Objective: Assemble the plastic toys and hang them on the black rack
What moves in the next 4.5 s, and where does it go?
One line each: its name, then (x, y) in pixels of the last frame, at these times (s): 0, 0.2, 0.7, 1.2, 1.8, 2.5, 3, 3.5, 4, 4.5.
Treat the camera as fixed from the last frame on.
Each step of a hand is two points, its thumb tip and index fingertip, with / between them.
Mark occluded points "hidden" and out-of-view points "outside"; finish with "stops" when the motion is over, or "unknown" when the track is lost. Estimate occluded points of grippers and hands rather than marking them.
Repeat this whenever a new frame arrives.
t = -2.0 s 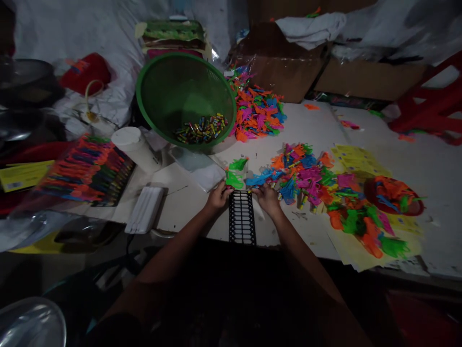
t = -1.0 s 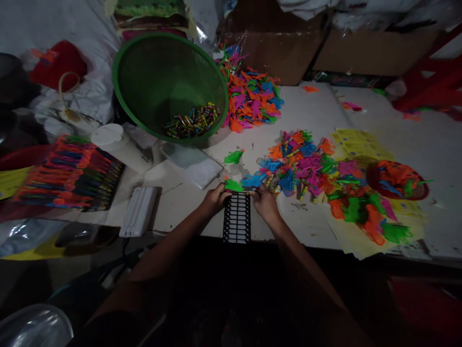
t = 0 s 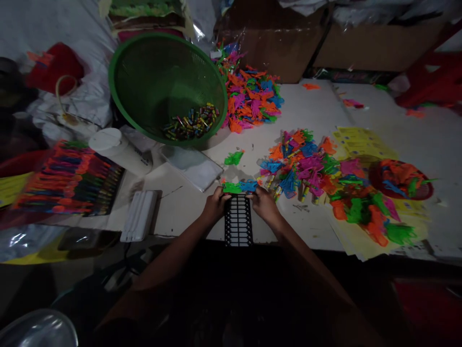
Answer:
orange toy gun: hidden hidden hidden hidden hidden (223, 206) (226, 189) (229, 187) (230, 187) (230, 194)
blue toy gun: hidden hidden hidden hidden (304, 186) (288, 208) (259, 190) (252, 187) (252, 186) (250, 194)
left hand: (229, 195)/(228, 195) (229, 196)/(228, 195) (235, 194)/(235, 192) (235, 196)/(235, 190) (242, 216)/(243, 215) (227, 215)/(226, 212) (226, 196)/(226, 193) (226, 193)/(227, 190) (229, 194)/(228, 193) (230, 197)/(228, 200)
right hand: (250, 194)/(247, 194) (249, 195)/(245, 194) (245, 192)/(250, 198) (246, 192)/(245, 194) (280, 195)/(282, 199) (265, 217)/(263, 213) (250, 196)/(250, 195) (250, 196)/(250, 195) (248, 193)/(249, 192) (247, 197)/(247, 196)

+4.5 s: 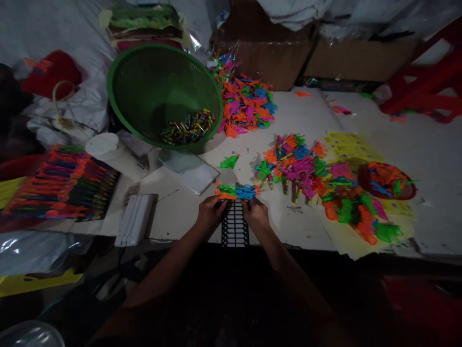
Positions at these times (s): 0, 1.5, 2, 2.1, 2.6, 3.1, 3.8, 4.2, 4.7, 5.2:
pink toy gun: hidden (214, 203) (226, 200) (226, 198) (227, 199) (228, 199) (225, 200) (225, 200) hidden hidden
green toy gun: hidden (265, 201) (251, 199) (248, 199) (248, 199) (248, 199) (244, 199) (244, 199) hidden hidden
blue toy gun: hidden (270, 195) (270, 195) (270, 195) (270, 195) (270, 195) (270, 195) (274, 200) (213, 210) (226, 203)
pink toy gun: hidden hidden hidden hidden hidden hidden (297, 179) (308, 171) (260, 209) (251, 206)
left hand: (226, 198)/(224, 201) (221, 210)/(217, 208) (226, 203)/(224, 204) (227, 203)/(225, 204) (226, 205)/(225, 202) (228, 203)/(225, 202) (241, 219)/(240, 218) (269, 210)/(268, 209) (219, 216)/(216, 214) (225, 210)/(222, 208)
right hand: (242, 198)/(243, 196) (250, 206)/(253, 209) unknown

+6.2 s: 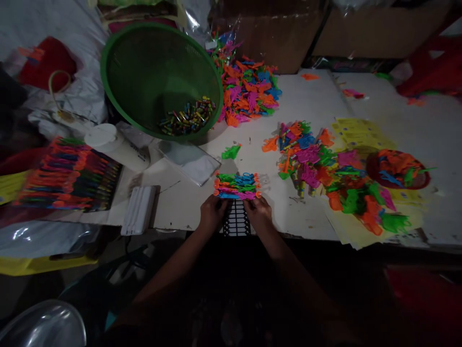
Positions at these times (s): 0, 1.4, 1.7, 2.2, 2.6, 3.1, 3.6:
orange and green toy gun: hidden (230, 222) (222, 203) (224, 203) (225, 201) (223, 199) (224, 197)
pink toy gun: hidden (281, 199) (281, 197) (258, 204) (251, 200) (241, 194) (242, 194)
left hand: (227, 200)/(225, 203) (228, 219)/(230, 215) (223, 206)/(219, 203) (224, 207)/(220, 205) (225, 206)/(220, 205) (226, 204)/(220, 201) (226, 204)/(221, 205)
right hand: (244, 199)/(243, 197) (283, 207)/(288, 209) (270, 207)/(267, 203) (251, 208)/(246, 203) (250, 205)/(246, 202) (245, 200)/(244, 199) (245, 201)/(243, 197)

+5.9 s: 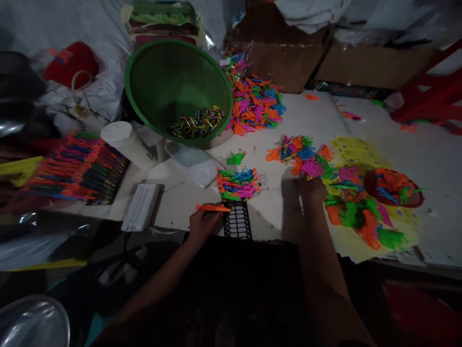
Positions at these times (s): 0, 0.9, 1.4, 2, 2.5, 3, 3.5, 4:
orange toy gun: (213, 207) (230, 199) stops
pink toy gun: (312, 170) (255, 202) (248, 199) stops
orange toy gun: (297, 168) (297, 168) (297, 168) (297, 168) (272, 197) (261, 202) (275, 214) (285, 223)
pink toy gun: hidden hidden hidden (314, 166) (289, 198) (299, 195) (299, 207) (339, 223)
left hand: (219, 211)/(217, 207) (225, 206)/(223, 204) (225, 205)/(223, 203) (228, 217)/(226, 213) (255, 228)/(255, 227) (275, 212)/(268, 214) (279, 228)/(274, 222) (268, 238)/(269, 235)
right hand: (293, 176)/(301, 176) (246, 205)/(243, 201) (244, 203)/(243, 200) (303, 174)/(310, 173) (278, 212)/(281, 219) (287, 210)/(285, 213) (288, 223)/(281, 222) (307, 220)/(307, 218)

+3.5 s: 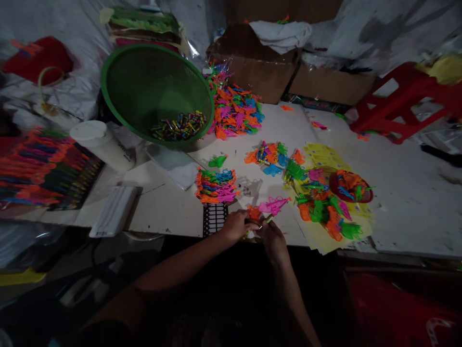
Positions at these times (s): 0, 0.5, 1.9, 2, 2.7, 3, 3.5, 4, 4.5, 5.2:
black rack with yellow label: hidden hidden (225, 168) (225, 168) (225, 168) (225, 168) (232, 159) (317, 155) (295, 148) (307, 165)
orange toy gun: (253, 213) (261, 221) (203, 203) (202, 203) (207, 203) (205, 202) (205, 201) (205, 201) (205, 201) hidden
pink toy gun: (273, 205) (304, 217) (232, 205) (231, 206) (229, 206) (227, 204) (224, 203) (224, 203) (224, 203) hidden
left hand: (256, 226)/(252, 221) (245, 236)/(247, 233) (206, 211)/(202, 210) (205, 210)/(202, 210) (205, 210)/(202, 210) (205, 210)/(202, 211) (205, 215)/(197, 213) (205, 219)/(206, 215) (205, 220)/(206, 216) (231, 223)/(238, 217)
right hand: (263, 221)/(258, 220) (280, 217)/(280, 215) (227, 210)/(227, 210) (226, 211)/(226, 210) (225, 208)/(225, 207) (226, 211)/(225, 207) (247, 173)/(246, 172) (324, 161)/(326, 165) (304, 161)/(303, 164) (271, 189)/(276, 191)

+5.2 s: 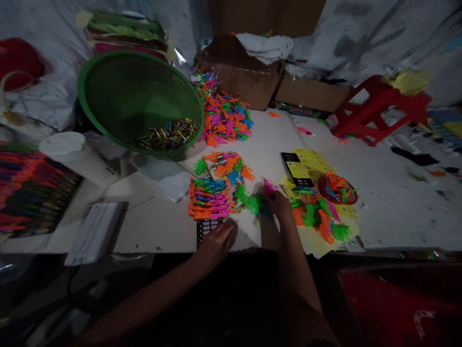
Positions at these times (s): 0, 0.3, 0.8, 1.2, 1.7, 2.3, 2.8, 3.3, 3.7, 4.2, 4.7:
green toy gun: (242, 196) (241, 195) (269, 214) (186, 252) (199, 223) (201, 222) (201, 215) stops
pink toy gun: (268, 188) (272, 189) (271, 179) (290, 193) (232, 220) (222, 220) (221, 213) stops
green toy gun: (254, 203) (254, 203) (254, 203) (254, 203) (254, 203) (254, 203) (254, 203) (254, 203) (263, 207) (189, 232) (202, 222)
blue and green toy gun: hidden hidden hidden (271, 200) (271, 200) (271, 200) (271, 200) (274, 202) (283, 197) (235, 225) (225, 217)
left hand: (227, 236)/(234, 228) (237, 210)/(241, 204) (253, 229)/(261, 219) (185, 250)/(188, 242) (199, 227)/(196, 228) (201, 226)/(196, 227) (201, 223)/(197, 224) (253, 219)/(247, 213) (251, 214)/(251, 213) (193, 233)/(192, 228) (200, 227)/(197, 226)
right hand: (265, 196)/(270, 197) (274, 197)/(276, 200) (265, 185)/(272, 188) (278, 202)/(275, 200) (228, 225)/(225, 220) (223, 225)/(221, 222) (220, 220)/(218, 218) (268, 210)/(272, 211) (278, 208)/(278, 208) (228, 226)/(225, 222) (223, 223)/(221, 218)

